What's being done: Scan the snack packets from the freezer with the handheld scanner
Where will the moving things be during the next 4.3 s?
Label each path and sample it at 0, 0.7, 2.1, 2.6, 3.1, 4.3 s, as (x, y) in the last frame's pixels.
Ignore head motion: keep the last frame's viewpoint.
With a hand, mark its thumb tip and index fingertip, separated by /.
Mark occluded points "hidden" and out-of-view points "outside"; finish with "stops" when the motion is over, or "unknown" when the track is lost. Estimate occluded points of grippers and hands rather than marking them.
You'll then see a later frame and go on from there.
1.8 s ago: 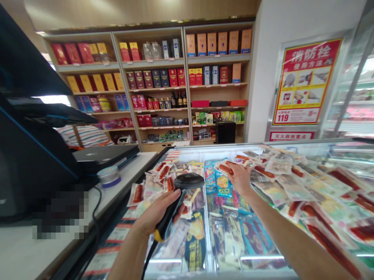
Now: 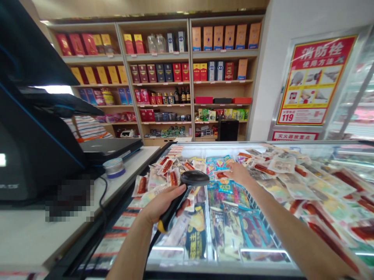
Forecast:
black and yellow barcode scanner: (183, 193) (187, 181) (199, 180) (199, 182) hidden (200, 180)
clear red sausage snack packet: (222, 175) (236, 163) (239, 161) (239, 162) (221, 167) (189, 166)
left hand: (184, 186)/(185, 201) (188, 175)/(190, 187) (200, 175)/(203, 185) (201, 177)/(203, 187) unknown
right hand: (225, 173)/(226, 169) (235, 166)/(235, 157) (239, 165)/(237, 156) (239, 165)/(237, 155) (222, 168)/(223, 161) unknown

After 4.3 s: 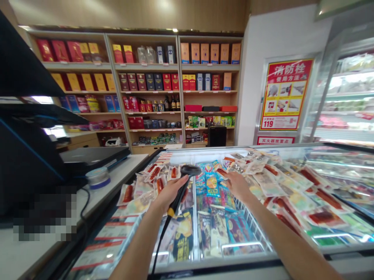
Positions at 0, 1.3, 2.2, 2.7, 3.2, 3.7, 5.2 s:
black and yellow barcode scanner: (183, 184) (181, 187) (176, 186) (177, 185) (175, 185) (175, 186) (181, 185)
clear red sausage snack packet: hidden hidden (203, 181) (215, 168) (216, 167) (215, 168) (222, 166)
left hand: (186, 177)/(186, 189) (183, 182)/(186, 192) (178, 180)/(181, 192) (179, 180)/(181, 193) (175, 179)/(183, 187) (173, 177)/(182, 185) (185, 177)/(187, 190)

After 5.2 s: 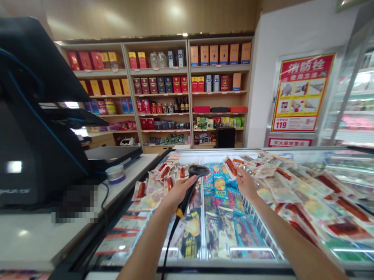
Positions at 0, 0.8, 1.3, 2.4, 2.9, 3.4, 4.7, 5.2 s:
black and yellow barcode scanner: (191, 184) (177, 183) (180, 186) (138, 199) (171, 195) (181, 202) (184, 191) (186, 196)
clear red sausage snack packet: (231, 167) (232, 168) (234, 170) (177, 180) stops
pale white snack packet: hidden hidden hidden hidden (260, 174) (244, 185) (231, 181) (231, 179)
left hand: (195, 177)/(196, 189) (180, 174)/(184, 185) (182, 177)/(186, 188) (147, 187)/(149, 194) (176, 187)/(177, 197) (185, 191)/(188, 203) (184, 180)/(194, 188) (186, 183)/(197, 194)
right hand: (239, 176)/(234, 167) (241, 178)/(235, 169) (241, 178)/(235, 169) (196, 173)/(193, 166) (254, 184)/(257, 183) (244, 181)/(244, 180) (231, 180)/(231, 182) (231, 179)/(231, 181)

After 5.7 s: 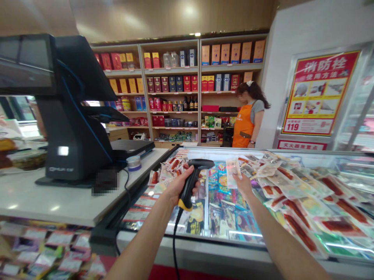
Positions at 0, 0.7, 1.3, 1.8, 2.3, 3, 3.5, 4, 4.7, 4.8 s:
black and yellow barcode scanner: (193, 177) (202, 171) (151, 176) (163, 178) (193, 178) (191, 178) (188, 176) (188, 175) (252, 176) (258, 178)
pale white snack packet: (233, 173) (233, 173) (207, 166) (199, 167) stops
clear snack packet with grey label: hidden hidden hidden hidden hidden (237, 168) (236, 168) (234, 169) (232, 182) (232, 181)
left hand: (194, 168)/(202, 177) (201, 161)/(212, 169) (154, 166)/(159, 173) (164, 170)/(168, 177) (195, 170)/(199, 180) (192, 168)/(200, 178) (189, 166)/(197, 175) (189, 165)/(197, 174) (235, 180)/(228, 175) (234, 183)/(225, 175)
right hand: (234, 175)/(235, 175) (234, 176)/(234, 176) (209, 168)/(209, 170) (225, 165)/(226, 163) unknown

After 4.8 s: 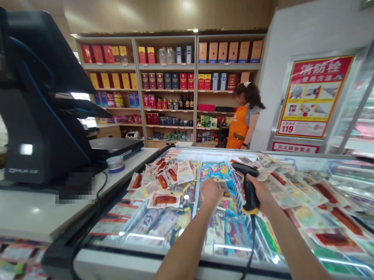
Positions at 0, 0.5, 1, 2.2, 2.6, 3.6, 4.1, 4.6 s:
black and yellow barcode scanner: (248, 185) (242, 191) (243, 194) (244, 190) (250, 187) (235, 188) (233, 193) (208, 182)
clear snack packet with grey label: (221, 187) (209, 176) (209, 176) (209, 171) (176, 167) (173, 167) stops
left hand: (223, 189)/(215, 179) (209, 179)/(208, 174) (208, 181)/(209, 174) (207, 176)/(208, 168) (185, 171)/(177, 159) (228, 241)/(233, 197) unknown
right hand: (246, 176)/(243, 182) (241, 181)/(235, 191) (241, 183)/(235, 193) (242, 182)/(237, 188) (247, 178)/(245, 185) (237, 182)/(233, 192) (233, 184)/(229, 194) (207, 173)/(204, 177)

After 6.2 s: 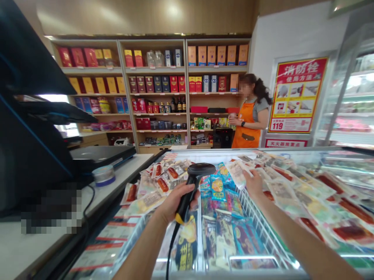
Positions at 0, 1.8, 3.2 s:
black and yellow barcode scanner: (191, 186) (161, 183) (190, 186)
left hand: (194, 186)/(195, 191) (166, 174)/(165, 184) (191, 185)/(194, 191)

